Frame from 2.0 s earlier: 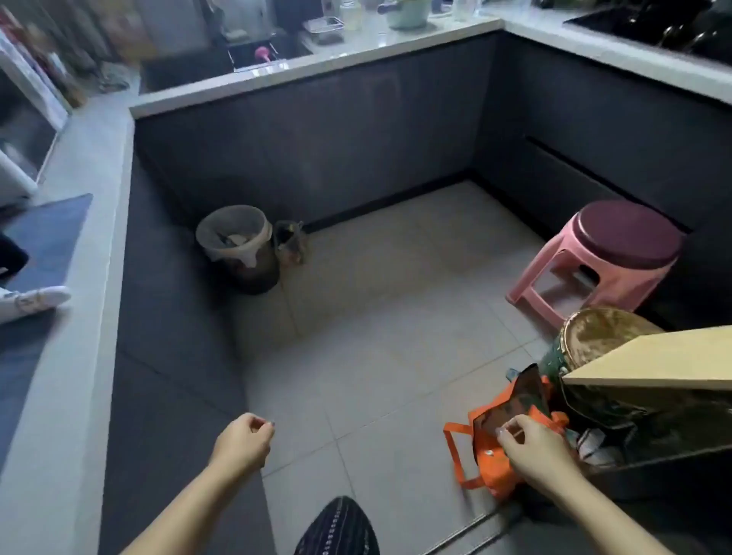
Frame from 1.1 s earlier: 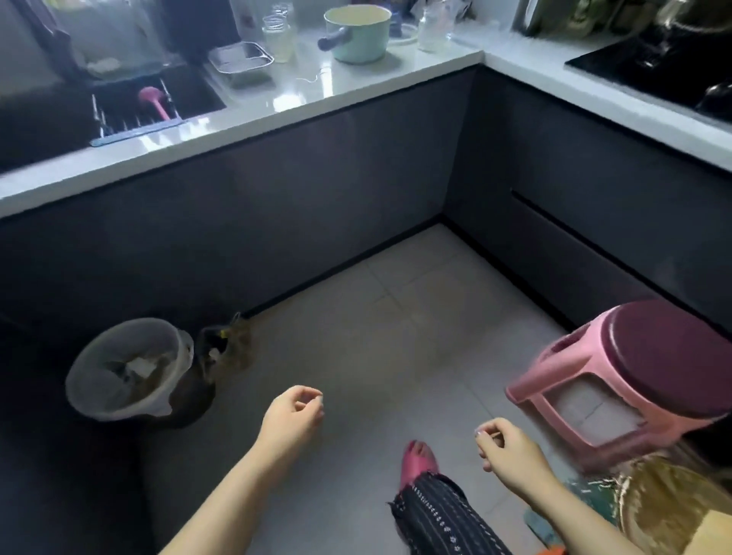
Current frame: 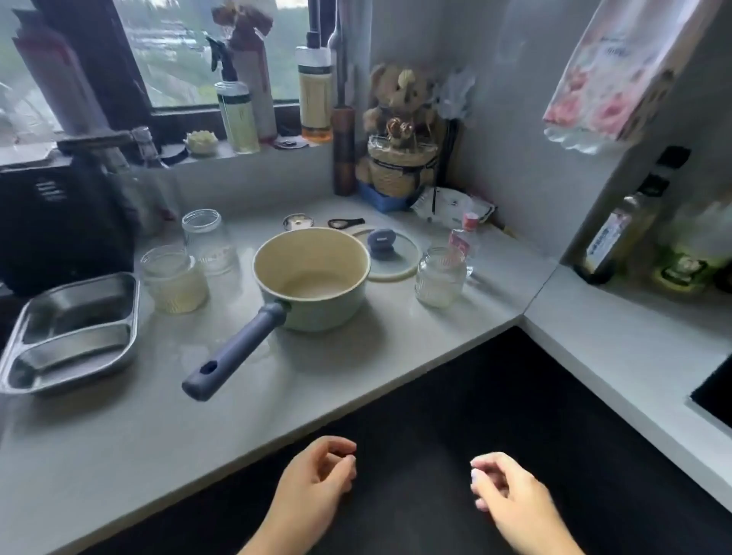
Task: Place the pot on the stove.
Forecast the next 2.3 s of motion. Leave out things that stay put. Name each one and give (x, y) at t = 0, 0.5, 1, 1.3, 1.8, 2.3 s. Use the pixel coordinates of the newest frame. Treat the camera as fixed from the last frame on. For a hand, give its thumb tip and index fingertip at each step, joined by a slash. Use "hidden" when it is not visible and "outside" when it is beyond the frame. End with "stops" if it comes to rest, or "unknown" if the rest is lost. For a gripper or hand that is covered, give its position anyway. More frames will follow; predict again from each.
glass pot lid with purple knob: (383, 253) (383, 253) (386, 252) (383, 244) (334, 231) (307, 263)
left hand: (348, 461)/(357, 457) (383, 312)/(387, 299) (272, 296)/(242, 282) (289, 323)/(272, 326) (308, 321)/(291, 326) (308, 312)/(296, 323)
right hand: (468, 480)/(464, 480) (455, 296)/(456, 291) (369, 234)/(370, 228) (378, 238)/(383, 229) (322, 214)/(321, 208) (300, 242)/(296, 236)

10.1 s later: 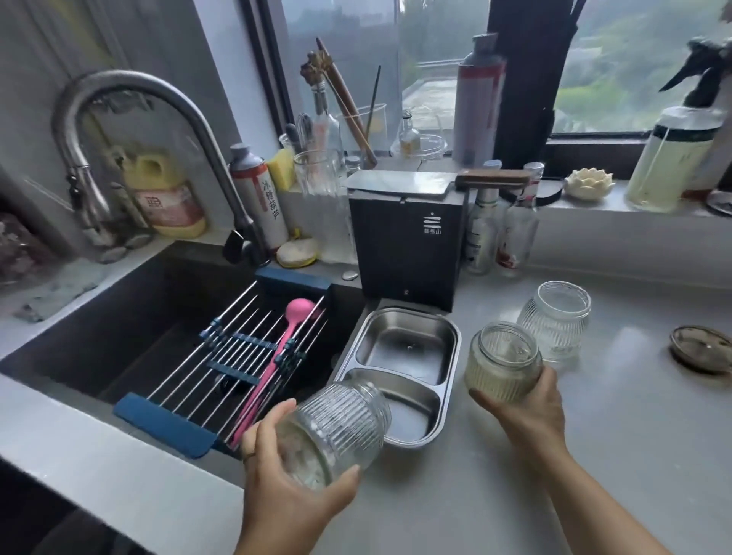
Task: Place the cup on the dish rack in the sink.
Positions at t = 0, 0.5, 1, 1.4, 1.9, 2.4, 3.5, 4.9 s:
ribbed glass jar: (334, 433) (211, 393) (195, 334) (226, 326) (236, 324) stops
yellowish ribbed glass jar: (503, 363) (396, 326) (256, 298) (254, 286) (257, 289) (263, 295) stops
clear ribbed glass jar: (555, 320) (555, 320) hidden hidden hidden hidden (528, 327) (209, 352)
two-compartment steel tray: (398, 373) (398, 373) (398, 373) (398, 373) (398, 373) (398, 373) (398, 373) (428, 388)
left hand: (361, 479)/(309, 397) (243, 404)/(179, 340) (208, 342)/(170, 298) (236, 330)/(202, 288) (250, 330)/(209, 288) (265, 337)/(252, 303) (482, 410)/(447, 338) (228, 365)/(194, 314)
right hand: (469, 392)/(524, 357) (377, 378)/(400, 312) (239, 303)/(272, 261) (240, 295)/(258, 259) (237, 299)/(263, 266) (292, 309)/(296, 298) (498, 340)/(550, 320) (444, 381)/(453, 390)

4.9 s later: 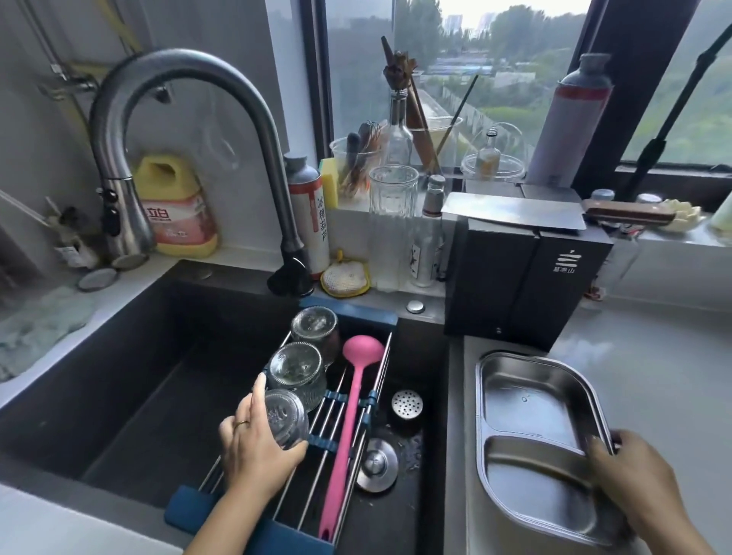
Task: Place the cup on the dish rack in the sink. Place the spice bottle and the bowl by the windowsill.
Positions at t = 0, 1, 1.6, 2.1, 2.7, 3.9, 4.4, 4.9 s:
clear ribbed glass jar: (281, 419) hidden (270, 432) stops
two-compartment steel tray: (547, 444) (324, 360) (311, 352) (296, 322) stops
small bottle with pink cap and label: hidden hidden hidden hidden outside outside (650, 288) (643, 278)
left hand: (307, 434)/(257, 369) (242, 394)/(242, 378) (248, 376)/(228, 356) (441, 432)/(438, 399) outside (648, 422)/(610, 390) (635, 389)/(609, 357) (631, 394)/(612, 369)
right hand: (588, 443)/(594, 451) (370, 351)/(373, 358) (339, 335)/(343, 349) (462, 417)/(457, 411) outside outside (644, 299)/(650, 288) (642, 289)/(659, 277)

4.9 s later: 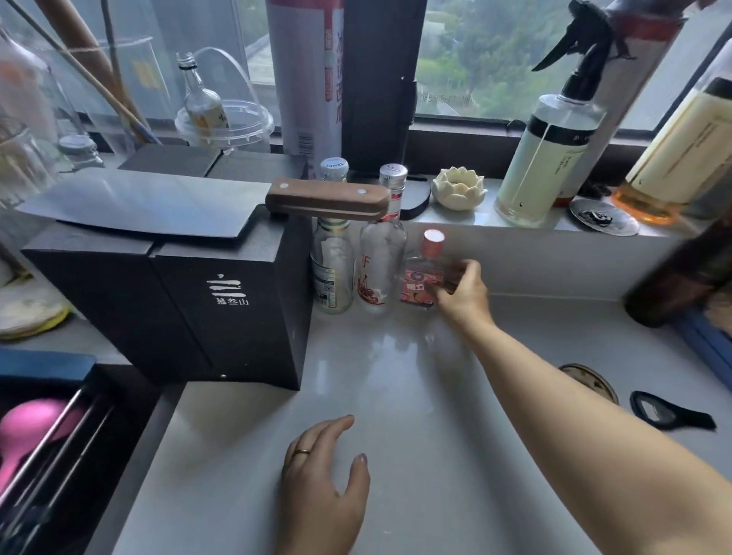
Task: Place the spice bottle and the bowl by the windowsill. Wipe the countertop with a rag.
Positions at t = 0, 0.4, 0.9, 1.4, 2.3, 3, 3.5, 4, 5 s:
small gold-rimmed bowl: (590, 383) (566, 395) (472, 505) (431, 504) (145, 132) (153, 138) (154, 145) stops
black bottle opener: (670, 413) (670, 413) (660, 412) (628, 422) (246, 135) (229, 167) stops
left hand: (361, 459)/(356, 415) (412, 500)/(401, 438) (530, 531)/(484, 427) (474, 546)/(442, 461) (167, 149)/(122, 113) (154, 145)/(119, 99) outside unknown
right hand: (429, 283)/(452, 265) (546, 408)/(570, 367) (674, 430)/(671, 398) (639, 457)/(654, 456) (275, 120)/(272, 123) (249, 117)/(241, 118) outside unknown

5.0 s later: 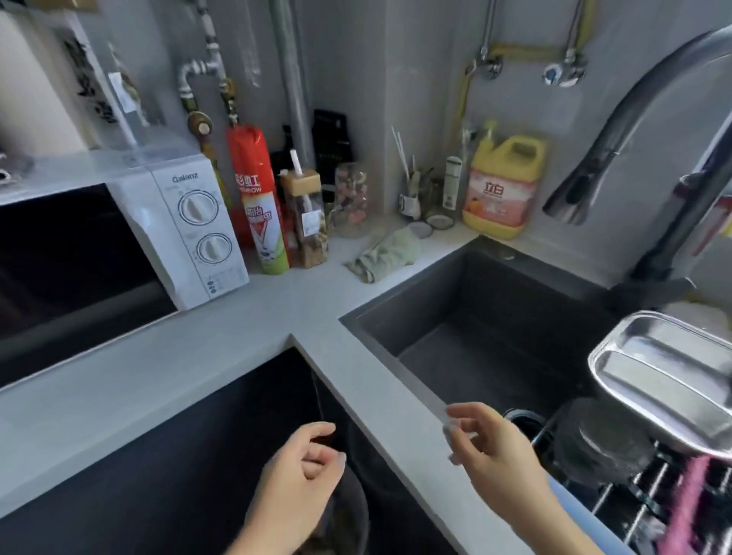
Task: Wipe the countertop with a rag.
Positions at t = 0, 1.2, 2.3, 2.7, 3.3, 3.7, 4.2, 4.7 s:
pale green rag: (385, 254) (470, 320) hidden hidden hidden hidden hidden hidden
left hand: (346, 458)/(345, 432) (459, 285)/(461, 292) unknown
right hand: (443, 427)/(438, 420) (499, 347)/(487, 361) unknown

